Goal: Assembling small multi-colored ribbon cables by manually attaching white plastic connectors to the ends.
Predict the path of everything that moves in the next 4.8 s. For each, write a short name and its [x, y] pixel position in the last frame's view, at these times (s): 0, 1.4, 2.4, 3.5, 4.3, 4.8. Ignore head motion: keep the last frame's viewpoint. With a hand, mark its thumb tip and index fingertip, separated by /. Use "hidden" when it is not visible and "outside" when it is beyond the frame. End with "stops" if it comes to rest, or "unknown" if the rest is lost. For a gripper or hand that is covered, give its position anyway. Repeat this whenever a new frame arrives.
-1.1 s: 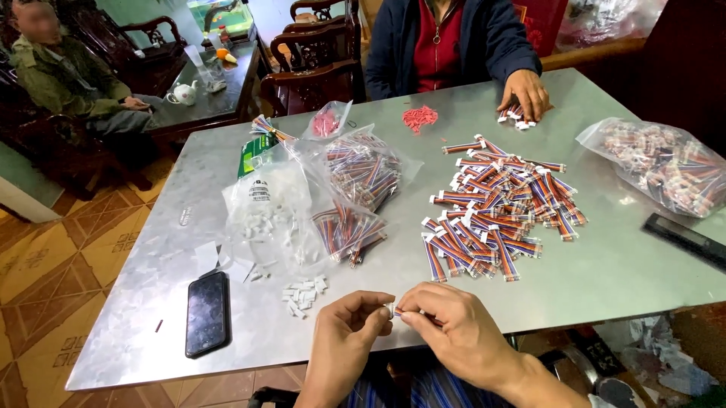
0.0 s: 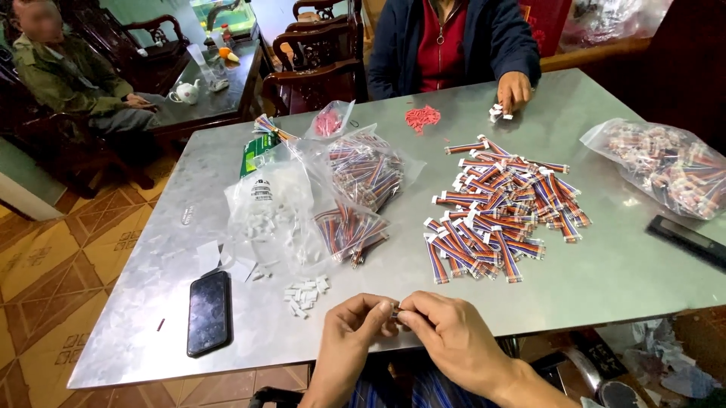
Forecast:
small clear bag of ribbon cables: [349, 228] [349, 228] [334, 180] [341, 202] [340, 211] [340, 211]
multi-colored ribbon cable: hidden hidden hidden hidden [378, 255] [406, 256]
small bunch of ribbon cables: hidden [361, 252] [361, 243] [374, 265] [385, 273] [370, 276]
right hand: [401, 314]/[408, 326] [375, 258]/[372, 245] [405, 253]/[410, 246] [396, 277]/[401, 265] [395, 265]/[387, 255] [410, 279]/[416, 285]

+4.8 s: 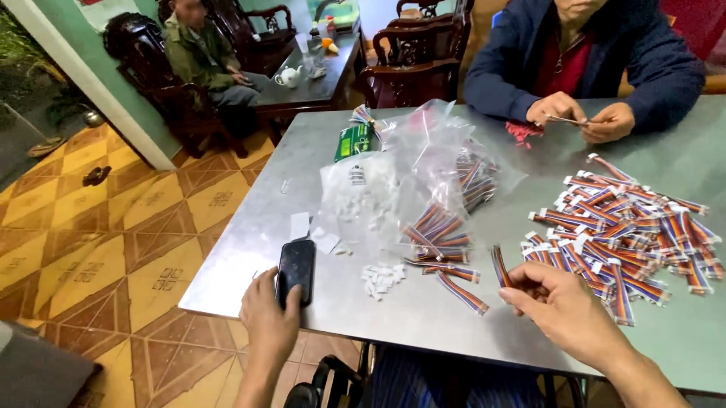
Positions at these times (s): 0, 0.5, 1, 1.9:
multi-colored ribbon cable: [500, 267] [494, 291] [493, 306] [486, 336]
left hand: [299, 288]/[279, 266] [287, 298]/[275, 266] [485, 335]/[483, 343] [485, 357]/[481, 369]
right hand: [501, 292]/[507, 300] [491, 314]/[495, 319] [480, 327]/[484, 332] [477, 322]/[488, 336]

